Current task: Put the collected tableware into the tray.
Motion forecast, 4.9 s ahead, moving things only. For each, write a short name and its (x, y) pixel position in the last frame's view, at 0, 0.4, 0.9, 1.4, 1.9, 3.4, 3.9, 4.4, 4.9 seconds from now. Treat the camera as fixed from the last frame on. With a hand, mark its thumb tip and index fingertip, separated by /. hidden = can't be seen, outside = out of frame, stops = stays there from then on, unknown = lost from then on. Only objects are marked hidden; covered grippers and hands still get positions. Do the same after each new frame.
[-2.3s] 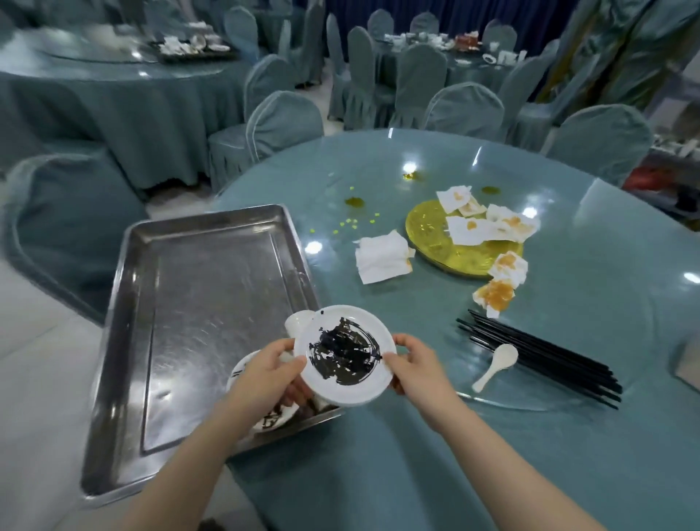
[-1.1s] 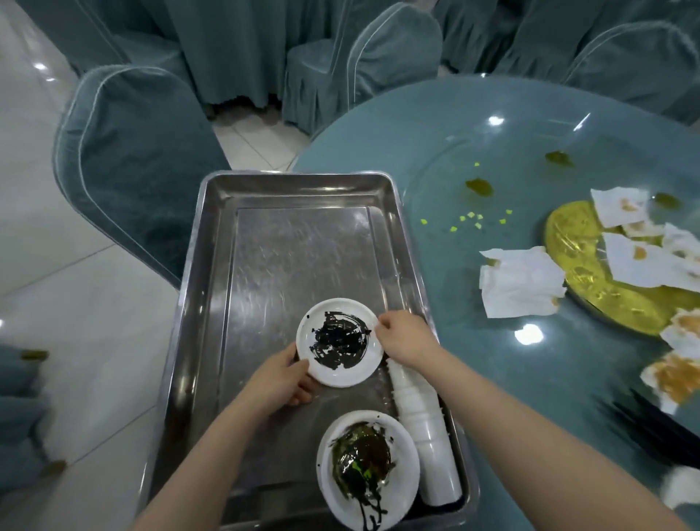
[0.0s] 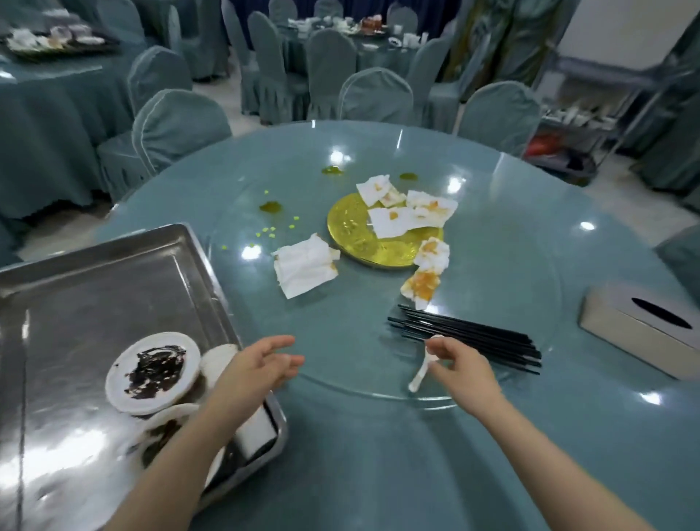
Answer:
stack of white spoons: (424, 367) (424, 367) (424, 355) (379, 356) (240, 405) (8, 418) (40, 374) (99, 372) (163, 379)
bundle of black chopsticks: (468, 337) (449, 345) (440, 354) (436, 354) (419, 352) (205, 304) (207, 296) (201, 301) (193, 307)
left hand: (285, 358)/(295, 342) (410, 373)/(400, 360) (405, 378)/(404, 368) (356, 382)/(360, 385) (221, 447)/(221, 457) outside (25, 400)/(23, 403) (73, 397)/(76, 397) (134, 402)/(134, 384)
right hand: (429, 367)/(422, 346) (474, 362)/(479, 317) (466, 361)/(459, 337) (453, 363)/(457, 352) (435, 376)/(439, 363) (186, 320)/(190, 310) (192, 305)/(199, 288) (185, 318)/(197, 292) (202, 330)/(209, 313)

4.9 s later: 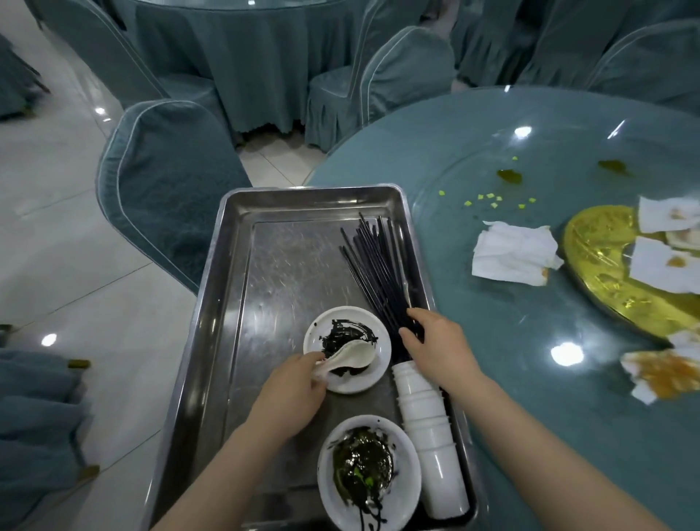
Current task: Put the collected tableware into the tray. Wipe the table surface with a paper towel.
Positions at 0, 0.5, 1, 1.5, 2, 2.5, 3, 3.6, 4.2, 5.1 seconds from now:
heavily orange-stained napkin: (662, 373) (662, 373) (662, 373) (662, 373) (662, 373) (662, 373) (662, 376) outside outside outside
small crumpled stained napkin: (687, 344) (687, 344) (687, 344) (687, 344) (687, 344) (687, 344) (656, 343) (696, 396) outside outside
large mostly white napkin: (515, 254) (515, 254) (515, 254) (515, 254) (515, 254) (515, 254) (515, 254) (515, 254) (515, 254) (631, 398)
glass turntable with gold center: (651, 269) (651, 269) (651, 269) (651, 269) (651, 269) (651, 269) (651, 269) (652, 273) (660, 274) (699, 279)
left hand: (323, 374)/(323, 351) (323, 472)/(334, 413) outside outside outside (631, 375)/(624, 332) (566, 390)/(537, 312) (595, 408)/(561, 325) (690, 464)/(644, 383) (694, 424)/(685, 360)
right hand: (402, 327)/(409, 306) (440, 436)/(439, 383) outside outside outside outside (650, 368)/(660, 341) outside outside outside

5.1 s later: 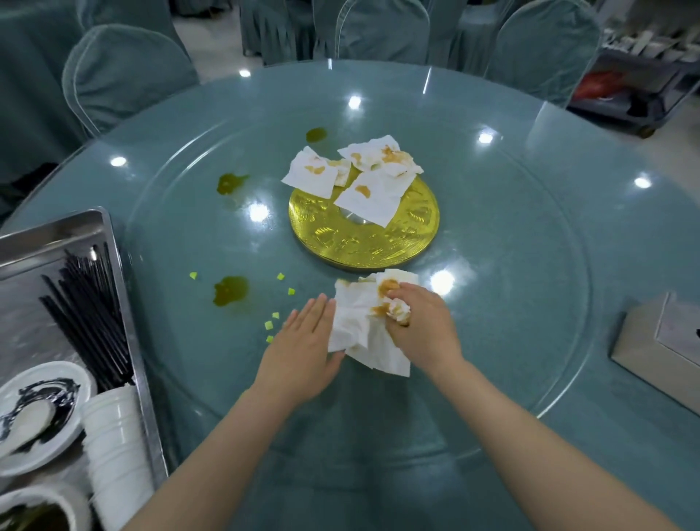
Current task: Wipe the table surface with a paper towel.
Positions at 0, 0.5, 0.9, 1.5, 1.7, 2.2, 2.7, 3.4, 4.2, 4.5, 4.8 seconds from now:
heavily orange-stained napkin: (394, 310) (396, 305) (382, 289) (339, 300) (357, 319) (442, 381) (470, 372) hidden hidden hidden hidden
small crumpled stained napkin: (396, 285) (399, 282) (374, 276) hidden hidden hidden hidden hidden hidden hidden hidden
large mostly white napkin: (366, 325) (381, 310) (369, 302) (337, 307) (356, 323) (435, 381) (457, 370) (494, 348) (413, 369) (414, 369) (431, 378)
glass turntable with gold center: (363, 211) (366, 212) (366, 213) (366, 213) (366, 213) (369, 218) (376, 218) (379, 217) (374, 215) stops
left hand: (344, 341)/(330, 290) (283, 340)/(259, 293) (250, 340)/(228, 300) (273, 381)/(219, 326) (286, 387)/(230, 334) (319, 425)/(280, 366) (347, 446)/(321, 382) (389, 447)/(382, 393) (385, 412)/(371, 362) (359, 412)/(346, 366) (312, 443)/(296, 393)
right hand: (387, 315)/(386, 288) (390, 315)/(392, 295) (381, 302)/(376, 285) (343, 299)/(324, 301) (367, 319)/(344, 319) (437, 395)/(424, 375) (446, 397)/(455, 352) (498, 360)/(505, 350) (428, 378)/(428, 370) (435, 376)/(441, 384) (444, 396)/(455, 406)

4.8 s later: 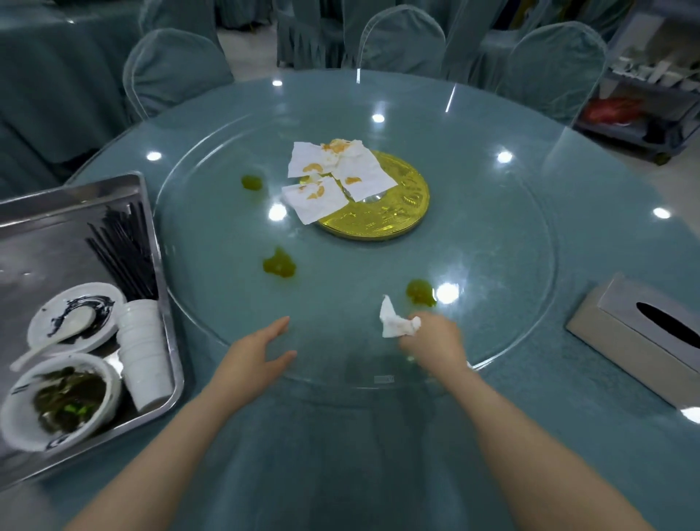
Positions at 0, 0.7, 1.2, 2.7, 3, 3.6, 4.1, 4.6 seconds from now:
large mostly white napkin: (399, 322) (232, 311) (65, 306) (75, 313) stops
folded napkin with orange streaks: (315, 198) (315, 198) (315, 198) (315, 198) (315, 198) (315, 198) (315, 198) (369, 228)
left hand: (292, 352)/(285, 316) (109, 374)/(106, 335) outside (97, 344)/(92, 306) (175, 355)/(173, 317) (242, 339)/(240, 305) (271, 296)/(267, 269) (267, 241)/(256, 216)
right hand: (407, 335)/(415, 344) (235, 330)/(242, 336) (77, 320)/(85, 319) (266, 351)/(277, 316) (300, 362)/(304, 327) (405, 348)/(420, 326) (378, 287)/(386, 267) (336, 228)/(347, 208)

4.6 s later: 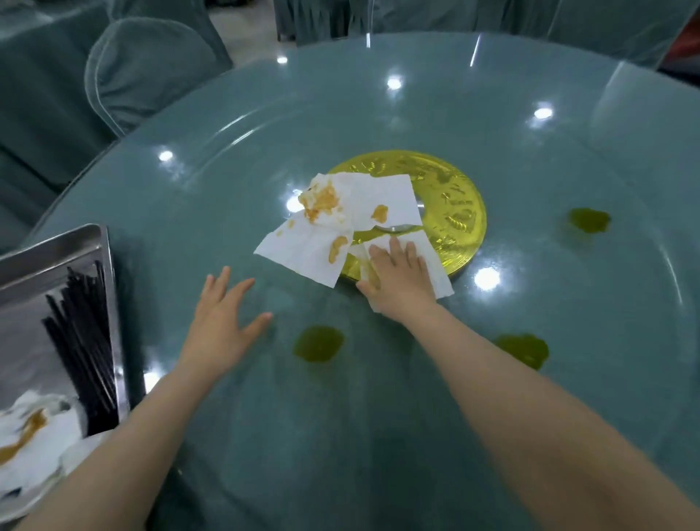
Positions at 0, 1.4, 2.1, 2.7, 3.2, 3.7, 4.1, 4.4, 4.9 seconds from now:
folded napkin with orange streaks: (405, 268) (321, 276) (340, 349) (49, 473) outside outside outside stops
flat napkin with one orange spot: (386, 201) (357, 229) (368, 303) (122, 398) (20, 413) (60, 429) (33, 424) stops
wrinkled napkin with orange blotch: (312, 228) (298, 275) (328, 367) (7, 521) outside outside outside stops
glass turntable with gold center: (402, 212) (396, 212) (391, 218) (381, 218) (381, 218) (381, 218) (381, 218) (381, 218) (388, 213)
left hand: (267, 312)/(248, 274) (307, 340)/(252, 288) (259, 402)/(202, 350) outside outside outside outside outside outside/(219, 449)
right hand: (361, 275)/(373, 242) (328, 266)/(317, 252) (345, 345)/(327, 344) (23, 457)/(45, 466) outside outside outside (160, 454)/(161, 402) (457, 514)/(468, 451)

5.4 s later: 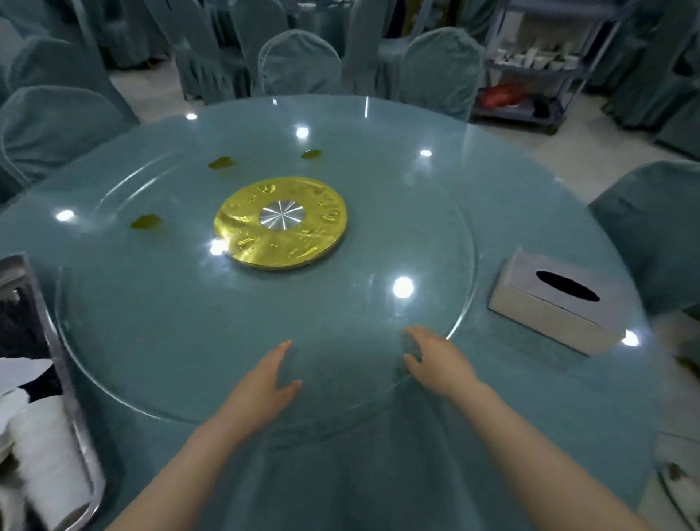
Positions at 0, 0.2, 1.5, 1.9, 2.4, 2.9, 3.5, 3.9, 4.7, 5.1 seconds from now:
gray tissue box: (558, 301) (558, 301) (514, 405) (511, 409) (507, 412) (515, 412) (516, 424) (515, 413) (511, 412) (509, 409)
left hand: (300, 379)/(288, 337) (342, 372)/(330, 319) (490, 410)/(479, 357) (495, 425)/(483, 364) (490, 410)/(482, 363) (492, 411)/(485, 366) (488, 411)/(479, 367) stops
right hand: (403, 354)/(407, 326) (470, 329)/(473, 302) (513, 420)/(504, 409) (518, 400)/(505, 392) (508, 389)/(494, 377) (512, 391)/(514, 388) (491, 386)/(500, 394) (527, 405)/(534, 405) (543, 373)/(532, 366) (530, 421)/(532, 391)

